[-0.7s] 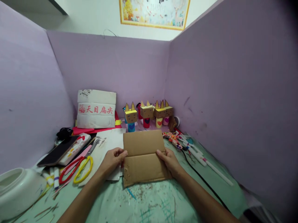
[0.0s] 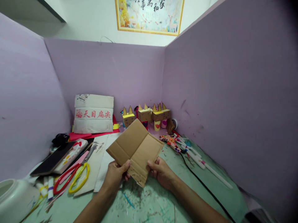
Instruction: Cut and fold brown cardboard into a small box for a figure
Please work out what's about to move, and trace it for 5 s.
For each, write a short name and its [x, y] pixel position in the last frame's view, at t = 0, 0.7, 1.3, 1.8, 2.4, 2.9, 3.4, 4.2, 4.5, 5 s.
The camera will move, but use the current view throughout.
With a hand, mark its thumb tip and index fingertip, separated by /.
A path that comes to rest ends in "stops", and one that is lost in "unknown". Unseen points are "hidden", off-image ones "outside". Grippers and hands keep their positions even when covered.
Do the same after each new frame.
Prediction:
brown cardboard piece: [136, 151] [142, 151] [137, 168] [138, 166] [143, 159] [148, 133] [164, 125] [153, 130] stops
red and yellow scissors: [78, 172] [78, 172] [78, 172] [78, 172] [86, 166] [105, 171] [141, 162] [142, 164] [139, 163] [137, 164]
left hand: [132, 159]/[129, 167] [131, 158]/[126, 173] [123, 154]/[120, 151] [120, 154]/[120, 154] [82, 175]/[81, 167] [112, 175]/[107, 167] [138, 164]/[142, 164] [143, 164]/[144, 158] [142, 162]/[142, 160] [137, 168]/[140, 161]
right hand: [148, 162]/[144, 156] [152, 159]/[151, 150] [151, 169]/[147, 158] [151, 165]/[149, 157] [154, 159]/[152, 154] [160, 138]/[159, 132] [174, 130]/[176, 125] [165, 134]/[165, 128] [166, 134]/[167, 128] [164, 136]/[166, 129]

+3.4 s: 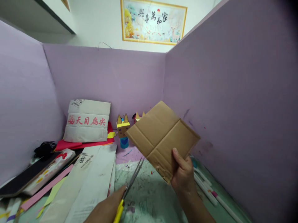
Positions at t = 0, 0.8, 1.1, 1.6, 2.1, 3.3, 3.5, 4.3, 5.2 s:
brown cardboard piece: [162, 139] [148, 146] [150, 146] [148, 146] [145, 149] [140, 152] [140, 151] [141, 150] [135, 159]
red and yellow scissors: [127, 192] [130, 193] [125, 193] [123, 195] [123, 199] [122, 197] [122, 196] [122, 193] [118, 206]
left hand: [125, 192]/[131, 191] [132, 192]/[135, 180] [130, 190]/[132, 183] [124, 199]/[129, 186] [123, 211]/[130, 197] [119, 204]/[126, 189] [116, 202]/[123, 189] [114, 213]/[122, 196] [121, 204]/[124, 209]
right hand: [173, 148]/[176, 141] [161, 154]/[163, 144] [163, 153]/[165, 143] [160, 156]/[164, 144] [159, 156]/[163, 145] [154, 161]/[156, 148] [154, 161]/[156, 148] [154, 163]/[158, 149] [149, 167]/[152, 156]

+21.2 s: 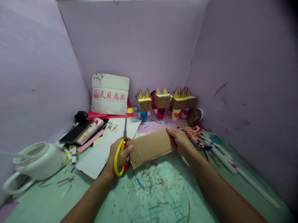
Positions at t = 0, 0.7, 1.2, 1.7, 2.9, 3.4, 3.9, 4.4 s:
brown cardboard piece: [151, 147] [146, 141] [154, 159] [155, 160] [149, 155] [149, 156] [144, 148] [146, 149]
red and yellow scissors: [123, 149] [119, 150] [121, 147] [117, 150] [113, 152] stops
left hand: [134, 145]/[130, 142] [132, 144]/[127, 142] [121, 147]/[119, 141] [117, 149]/[114, 144] [147, 153]/[147, 149] [146, 151]/[144, 151] [142, 146]/[140, 145] [143, 147]/[142, 145]
right hand: [164, 128]/[164, 133] [160, 134]/[158, 127] [155, 147]/[152, 141] [154, 146]/[152, 142] [150, 148]/[148, 145] [153, 139]/[150, 144] [152, 144]/[155, 150] [152, 144]/[155, 149]

